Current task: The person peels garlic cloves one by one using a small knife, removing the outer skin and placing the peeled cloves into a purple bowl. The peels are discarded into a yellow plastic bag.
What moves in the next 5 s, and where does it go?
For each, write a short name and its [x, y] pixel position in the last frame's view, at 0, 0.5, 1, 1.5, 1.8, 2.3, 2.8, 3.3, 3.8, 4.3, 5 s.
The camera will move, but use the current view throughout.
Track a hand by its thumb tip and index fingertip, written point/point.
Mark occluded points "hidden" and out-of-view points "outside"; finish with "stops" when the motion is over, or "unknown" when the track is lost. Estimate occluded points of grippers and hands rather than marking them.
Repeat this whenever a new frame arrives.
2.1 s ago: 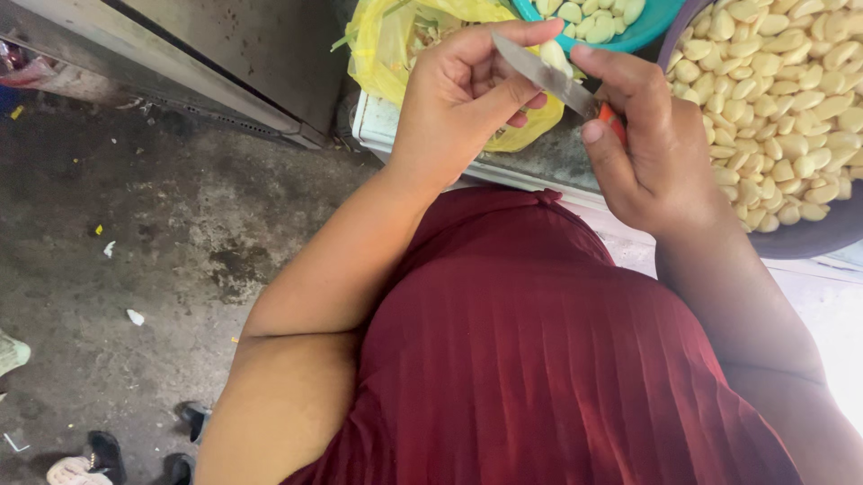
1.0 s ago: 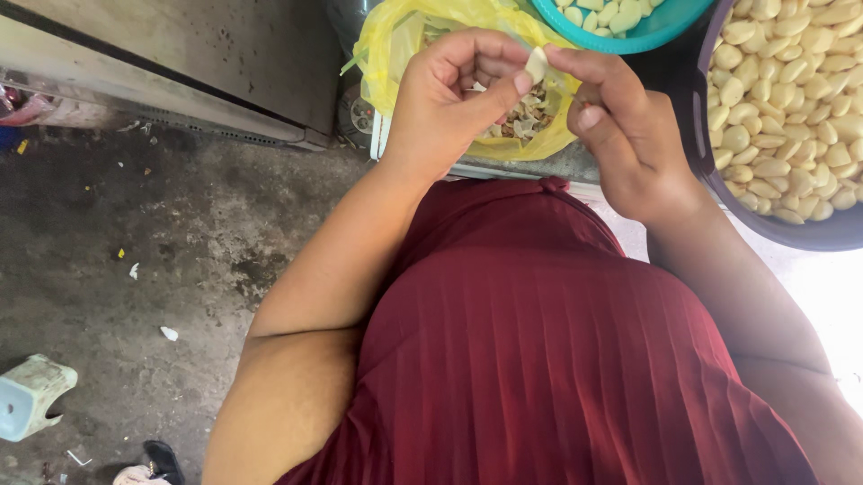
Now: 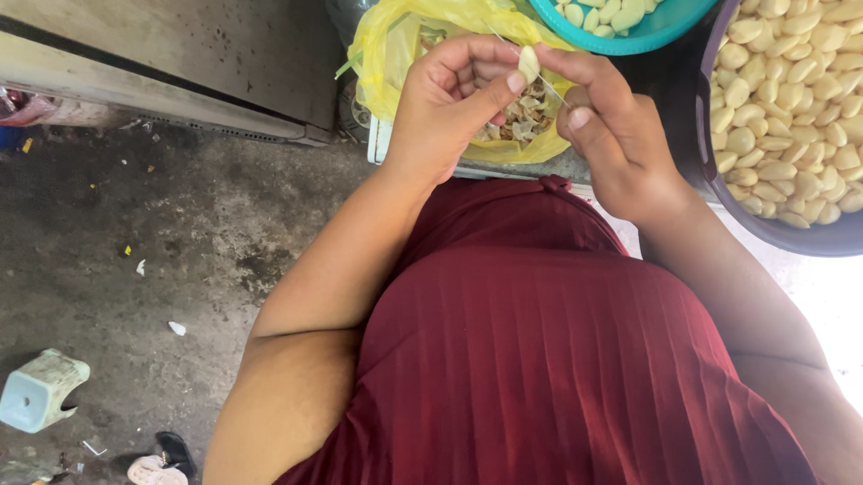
small knife with orange handle: [562, 97] [571, 77] [548, 84] [560, 89] [565, 88] [563, 87] [721, 109] [665, 111] [604, 106] [672, 121] [738, 125]
garlic clove: [529, 63] [521, 69] [477, 83] [492, 121] [496, 119] [509, 93] hidden hidden hidden hidden hidden
left hand: [514, 82]/[515, 55] [505, 82]/[511, 60] [473, 98]/[472, 72] [492, 126]/[512, 70] [495, 126]/[512, 57] [502, 101]/[506, 70] [677, 24]/[667, 5] [606, 79]/[601, 66] [565, 92]/[553, 86] [499, 78]/[490, 76] [471, 75]/[489, 62]
right hand: [580, 114]/[552, 59] [599, 93]/[554, 61] [557, 89]/[539, 65] [573, 91]/[538, 59] [575, 83]/[529, 60] [584, 87]/[560, 65] [780, 93]/[682, 77] [734, 94]/[618, 86] [658, 92]/[577, 63] [742, 110]/[655, 66] [786, 120]/[719, 104]

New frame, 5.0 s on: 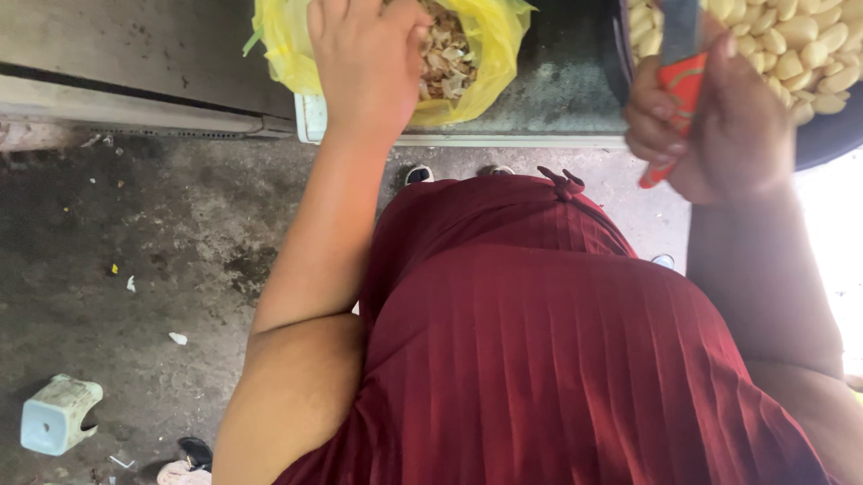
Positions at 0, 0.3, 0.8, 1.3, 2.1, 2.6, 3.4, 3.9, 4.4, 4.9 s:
small knife with orange handle: [681, 54] outside outside outside outside outside outside [474, 11] [410, 36] [439, 36]
garlic clove: hidden hidden hidden hidden hidden hidden outside outside [405, 7] [432, 32]
left hand: [407, 32]/[422, 16] [419, 35]/[437, 5] [698, 46]/[734, 10] [773, 39]/[778, 29] outside outside outside [446, 15]/outside [397, 42]/[384, 23] [430, 51]/[424, 31]
right hand: [729, 42]/[660, 33] [830, 71]/[824, 88] outside outside outside outside outside [500, 44]/outside [426, 73]/outside [447, 72]/[445, 9]

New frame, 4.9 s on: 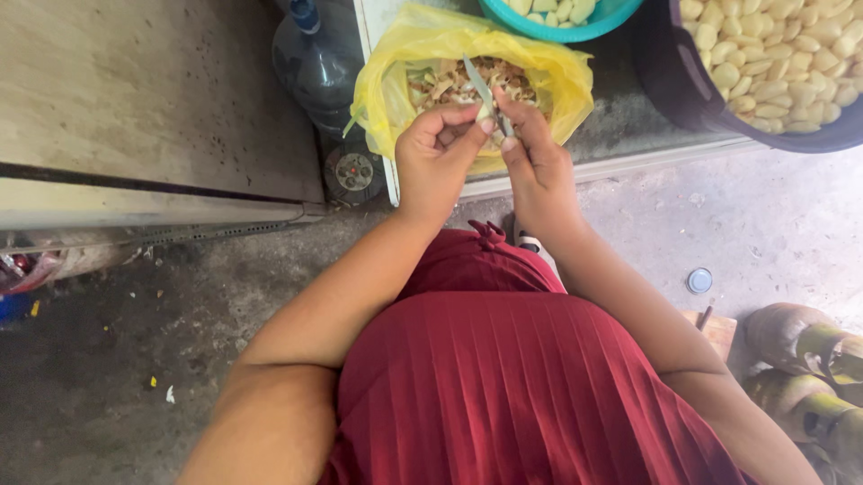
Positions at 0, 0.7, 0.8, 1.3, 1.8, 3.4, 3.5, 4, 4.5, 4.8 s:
small knife with orange handle: [498, 116] [489, 135] [492, 136] [499, 153] [501, 147] [673, 91] [716, 99] outside outside outside
garlic clove: [485, 112] [478, 119] [480, 119] [492, 138] [491, 137] hidden hidden hidden hidden hidden
left hand: [485, 127]/[478, 112] [463, 128]/[469, 111] [465, 126]/[471, 109] [489, 136]/[495, 114] [475, 137]/[483, 119] unknown
right hand: [508, 143]/[501, 94] [502, 155]/[495, 113] [506, 155]/[497, 117] [514, 165]/[507, 134] [520, 159]/[507, 132] [657, 124]/[689, 64] [690, 131]/[737, 65] outside outside outside

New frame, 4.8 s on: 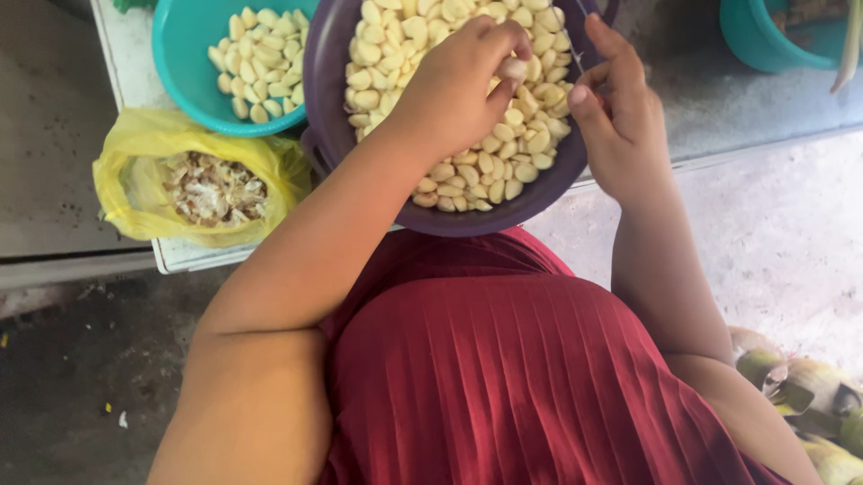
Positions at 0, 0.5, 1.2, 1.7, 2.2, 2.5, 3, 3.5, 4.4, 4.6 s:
small knife with orange handle: [580, 67] [324, 158] [132, 242] [170, 230] [164, 247] [154, 230] [170, 225] [166, 242] [228, 197] [226, 192]
garlic clove: [514, 69] [298, 133] [117, 216] [142, 226] [157, 220] [158, 222] [152, 226] [150, 222] [182, 202] [178, 202]
left hand: [511, 84]/[521, 57] [303, 150]/[275, 123] [131, 230]/[92, 219] [160, 237]/[126, 229] [172, 234]/[135, 226] [177, 236]/[141, 226] [168, 235]/[134, 226] [166, 239]/[138, 221] [173, 216]/[172, 187] [176, 215]/[172, 186]
right hand: [573, 92]/[600, 26] [343, 176]/[315, 111] [164, 251]/[110, 213] [190, 252]/[159, 212] [191, 265]/[157, 217] [189, 261]/[149, 219] [202, 258]/[170, 213] [192, 260]/[157, 219] [242, 217]/[221, 180] [248, 210]/[228, 182]

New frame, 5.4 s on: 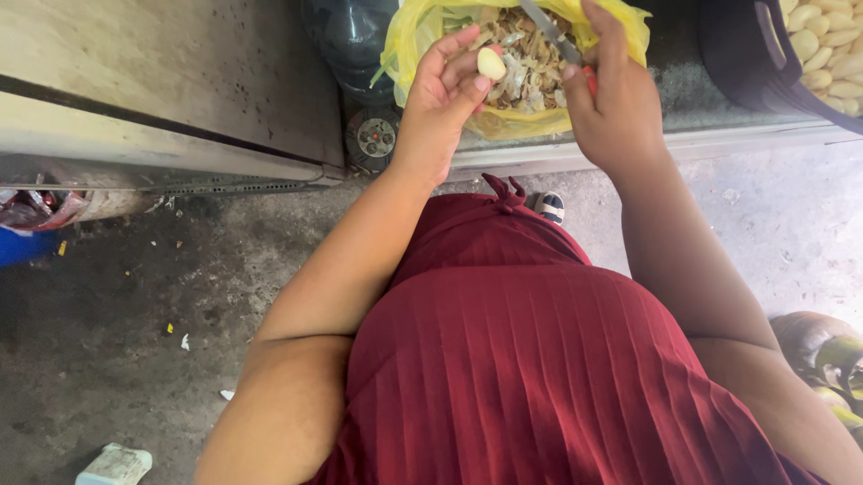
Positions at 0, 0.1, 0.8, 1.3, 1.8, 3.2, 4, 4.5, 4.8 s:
small knife with orange handle: [568, 48] [566, 56] [509, 72] [519, 78] [518, 87] [537, 88] [634, 104] outside outside
garlic clove: [491, 63] [492, 61] [499, 53] [502, 57] [504, 63] [506, 72] [529, 35] outside hidden
left hand: [487, 79]/[475, 30] [488, 77]/[475, 27] [489, 70]/[492, 35] [491, 72]/[493, 42] [493, 76]/[492, 50] [496, 83]/[495, 61] [522, 50]/[511, 9] outside outside
right hand: [563, 62]/outside [560, 65]/outside [525, 92]/[508, 43] [527, 89]/[506, 44] [529, 103]/[514, 45] [544, 95]/[523, 53] [607, 108]/[627, 45] outside outside

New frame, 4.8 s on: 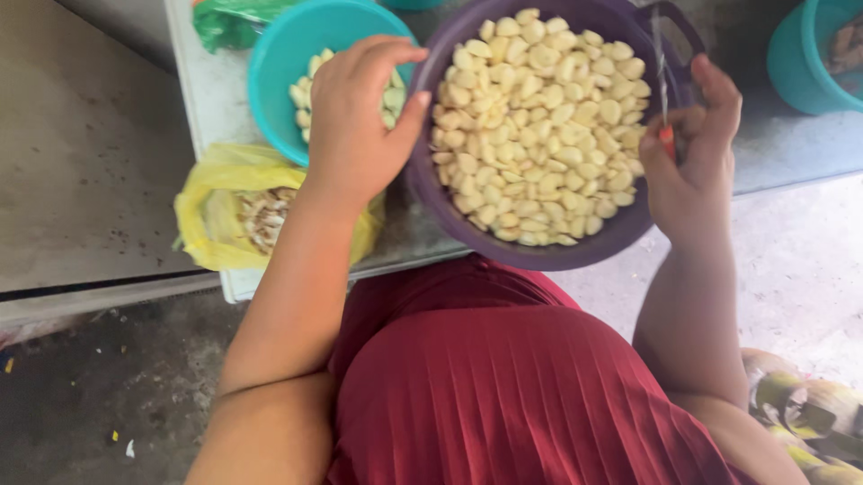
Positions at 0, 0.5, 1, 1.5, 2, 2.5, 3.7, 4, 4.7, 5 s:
small knife with orange handle: [665, 110] [644, 114] [651, 125] [657, 32] [617, 32] [628, 44] [625, 47] stops
garlic clove: hidden hidden [570, 41] [589, 19] outside outside [621, 6] [621, 8] [605, 14] [604, 16]
right hand: [645, 141]/[697, 75] [626, 151]/[671, 82] [619, 159]/[661, 89] [658, 60]/[679, 1] [622, 57]/outside [628, 66]/[636, 12] [627, 69]/[636, 11] [631, 64]/[634, 12] [625, 69]/[627, 18] [628, 69]/[626, 24]

